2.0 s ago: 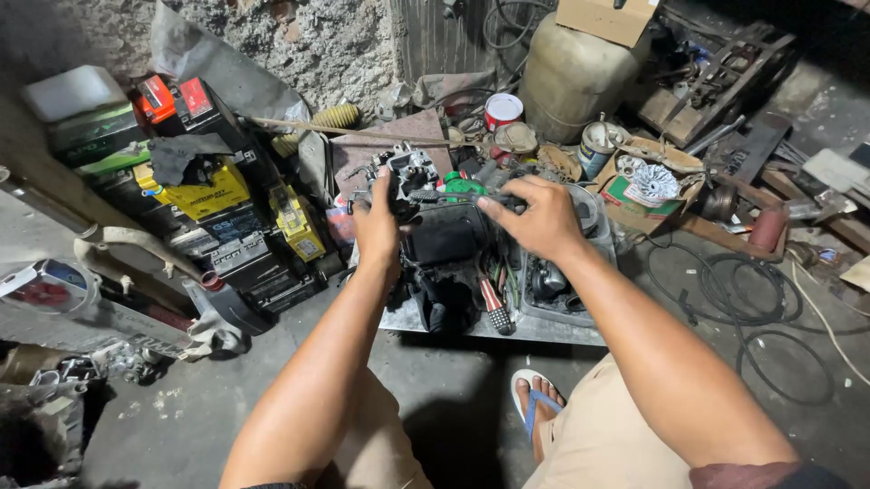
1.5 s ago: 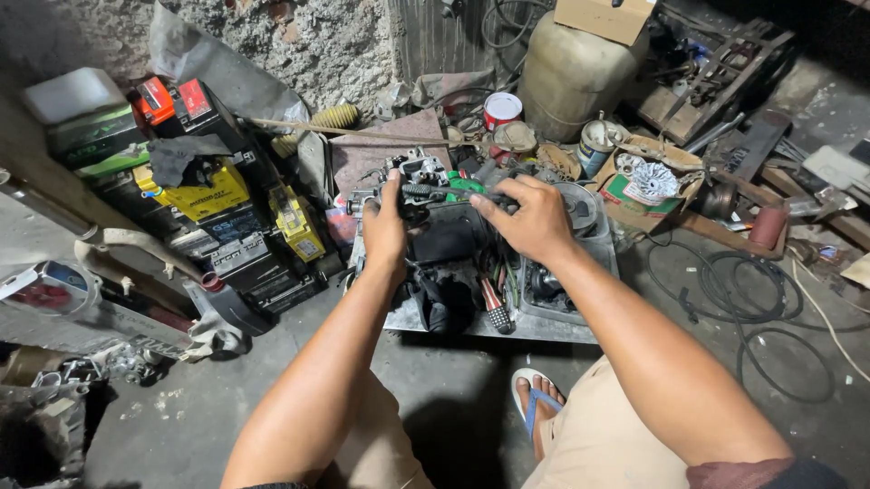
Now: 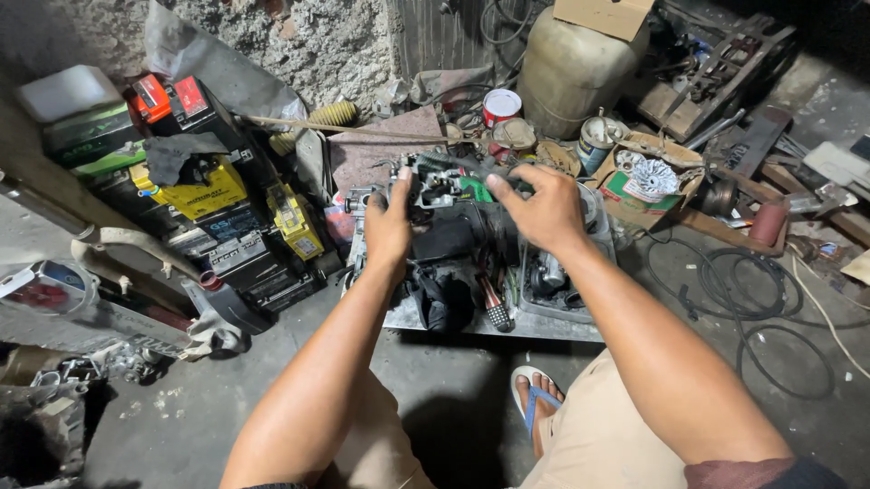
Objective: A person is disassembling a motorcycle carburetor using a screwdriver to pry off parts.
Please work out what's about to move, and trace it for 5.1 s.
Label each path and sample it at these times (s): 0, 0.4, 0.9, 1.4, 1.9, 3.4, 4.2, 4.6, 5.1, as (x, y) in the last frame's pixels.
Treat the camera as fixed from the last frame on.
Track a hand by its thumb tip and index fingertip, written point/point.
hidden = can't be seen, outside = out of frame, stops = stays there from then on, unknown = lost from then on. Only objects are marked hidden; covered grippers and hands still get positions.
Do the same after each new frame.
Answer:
silver metal carburetor: (424, 187) (410, 175) (428, 190) (428, 189) (415, 178) (430, 191) stops
green and clear toothbrush: (470, 168) (489, 163) (465, 173) (471, 169) (493, 165) (469, 176) stops
left hand: (403, 174)/(394, 196) (385, 167)/(384, 194) (397, 178)/(383, 197) (407, 173)/(398, 196) (391, 171)/(387, 194) (409, 175)/(401, 198) (400, 170)/(398, 195) stops

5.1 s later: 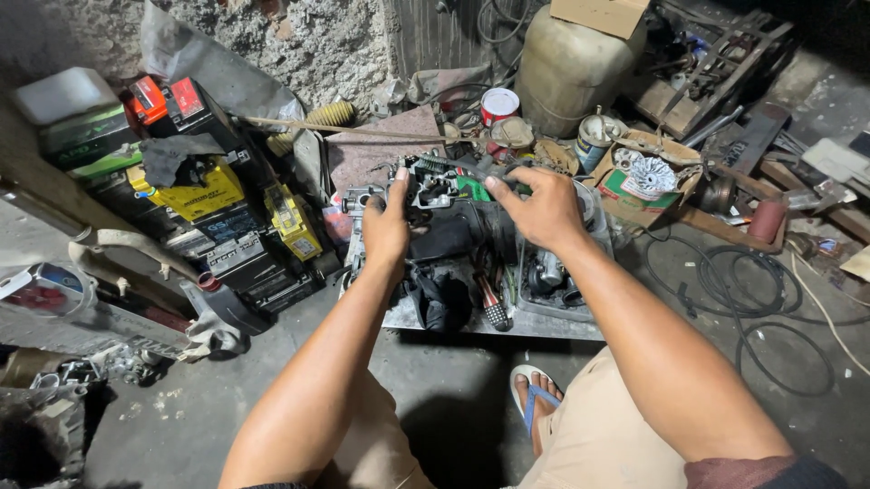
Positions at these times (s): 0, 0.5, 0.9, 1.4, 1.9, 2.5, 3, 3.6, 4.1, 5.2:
left hand: (395, 175)/(387, 198) (403, 172)/(396, 198) (404, 175)/(396, 199) (404, 175)/(398, 200) (409, 175)/(405, 201) (411, 175)/(405, 201) (411, 176)/(404, 202) (414, 178)/(405, 204) (421, 180)/(410, 205) (390, 178)/(381, 198)

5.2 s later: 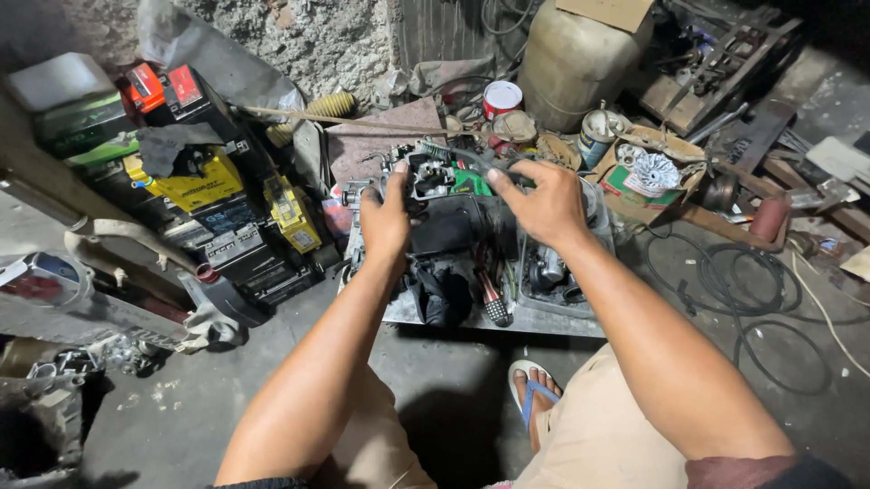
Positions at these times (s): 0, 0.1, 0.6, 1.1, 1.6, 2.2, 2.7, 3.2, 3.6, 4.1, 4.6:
silver metal carburetor: (421, 177) (418, 175) (410, 170) (410, 167) (421, 173) (422, 171) (404, 181) (405, 184) (408, 186) stops
green and clear toothbrush: (474, 160) (474, 158) (487, 158) (489, 154) (490, 152) (485, 152) (481, 157) (474, 166) (467, 175) (461, 178) (450, 167)
left hand: (390, 170)/(381, 191) (387, 169)/(380, 190) (387, 165)/(384, 188) (386, 163)/(381, 186) (390, 171)/(379, 191) (392, 169)/(378, 190) (431, 184)/(380, 178) (428, 192)/(379, 179) (427, 194)/(380, 182) (438, 198)/(388, 183) (437, 196)/(392, 183)
right hand: (495, 178)/(507, 179) (495, 175)/(510, 174) (504, 169)/(516, 172) (506, 166)/(519, 171) (508, 168)/(520, 168) (504, 168)/(517, 169) (501, 172)/(513, 173) (499, 179)/(512, 176) (487, 187)/(504, 183) (478, 190)/(496, 183) (460, 209)/(475, 178)

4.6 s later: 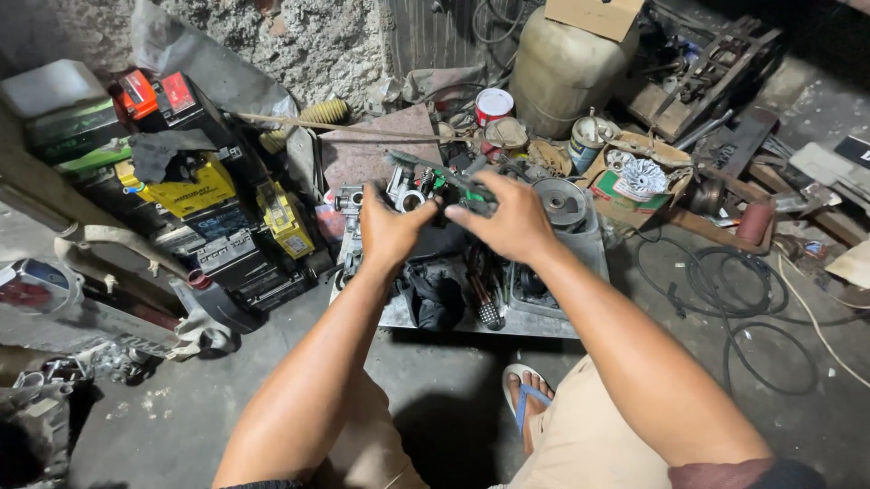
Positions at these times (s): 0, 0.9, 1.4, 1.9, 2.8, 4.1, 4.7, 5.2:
silver metal carburetor: (409, 190) (424, 174) (428, 178) (416, 185) (412, 184) (397, 197) (394, 207) (396, 207)
green and clear toothbrush: (444, 174) (462, 162) (504, 133) (485, 151) (489, 151) (474, 199) (464, 197) (462, 202)
left hand: (432, 203)/(388, 190) (447, 189)/(406, 174) (473, 219)/(415, 174) (445, 237)/(379, 180) (441, 223)/(372, 165) (416, 238)/(366, 170) (412, 247)/(377, 173) (410, 249)/(375, 173)
right hand: (454, 215)/(469, 185) (461, 212)/(468, 159) (452, 182)/(468, 173) (427, 216)/(459, 177) (426, 211)/(457, 185) (492, 213)/(491, 203) (483, 200)/(489, 195) (479, 207)/(494, 202)

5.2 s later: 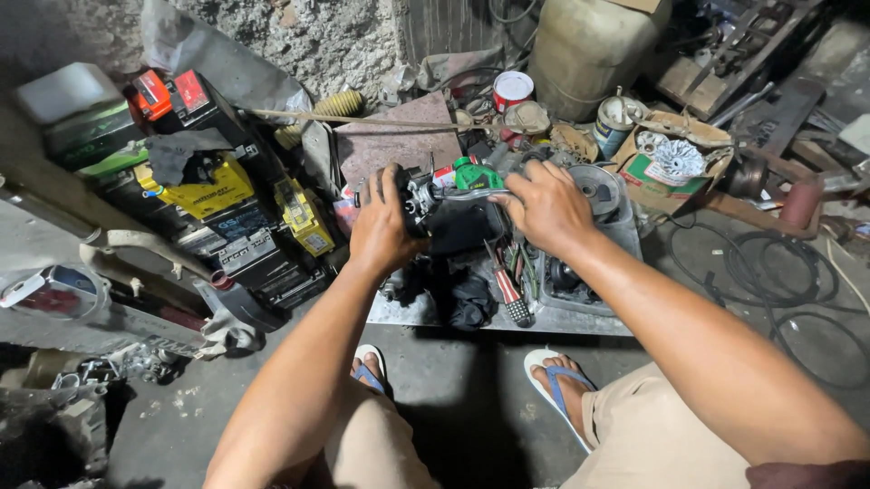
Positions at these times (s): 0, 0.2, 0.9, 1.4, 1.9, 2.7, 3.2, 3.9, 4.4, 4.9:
silver metal carburetor: (412, 201) (408, 201) (414, 202) (420, 205) (417, 207) (405, 199) (403, 187) (417, 179) (418, 186) (435, 201)
green and clear toothbrush: (481, 194) (475, 197) (482, 197) (481, 202) (480, 212) (469, 196) (468, 170) (476, 168) (473, 170) (482, 173)
left hand: (427, 244)/(389, 167) (423, 241)/(386, 165) (425, 245)/(393, 166) (424, 245)/(399, 168) (420, 249)/(396, 168) (424, 237)/(376, 166) (431, 230)/(359, 167) (443, 232)/(371, 167) (442, 235)/(380, 163) (447, 254)/(405, 167)
right hand: (499, 199)/(515, 192) (494, 204)/(510, 197) (495, 204)/(515, 201) (492, 207)/(509, 215) (486, 227)/(501, 213) (492, 207)/(506, 219) (496, 192)/(490, 181) (497, 191)/(497, 177) (500, 195)/(497, 178) (510, 179)/(504, 166)

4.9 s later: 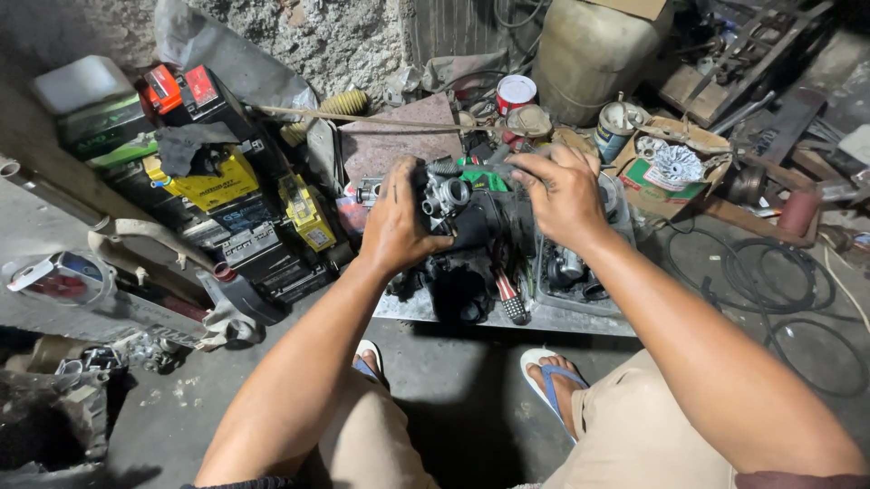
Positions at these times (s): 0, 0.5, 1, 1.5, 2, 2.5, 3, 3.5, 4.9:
silver metal carburetor: (440, 194) (441, 203) (443, 204) (442, 203) (437, 195) (429, 191) (417, 184) stops
green and clear toothbrush: (487, 167) (486, 170) (474, 180) (471, 181) (474, 174) (474, 171) (478, 161) (463, 177) (477, 168)
left hand: (450, 246)/(411, 160) (449, 249)/(416, 159) (450, 250)/(420, 161) (450, 247)/(416, 160) (448, 240)/(409, 157) (442, 238)/(399, 158) (443, 230)/(378, 158) (447, 231)/(385, 159) (442, 230)/(373, 163)
right hand: (515, 174)/(509, 161) (512, 178)/(508, 167) (500, 184)/(493, 174) (493, 185)/(487, 174) (498, 183)/(491, 171) (497, 182)/(491, 171) (501, 178)/(490, 165) (488, 189)/(481, 174) (505, 184)/(505, 169)

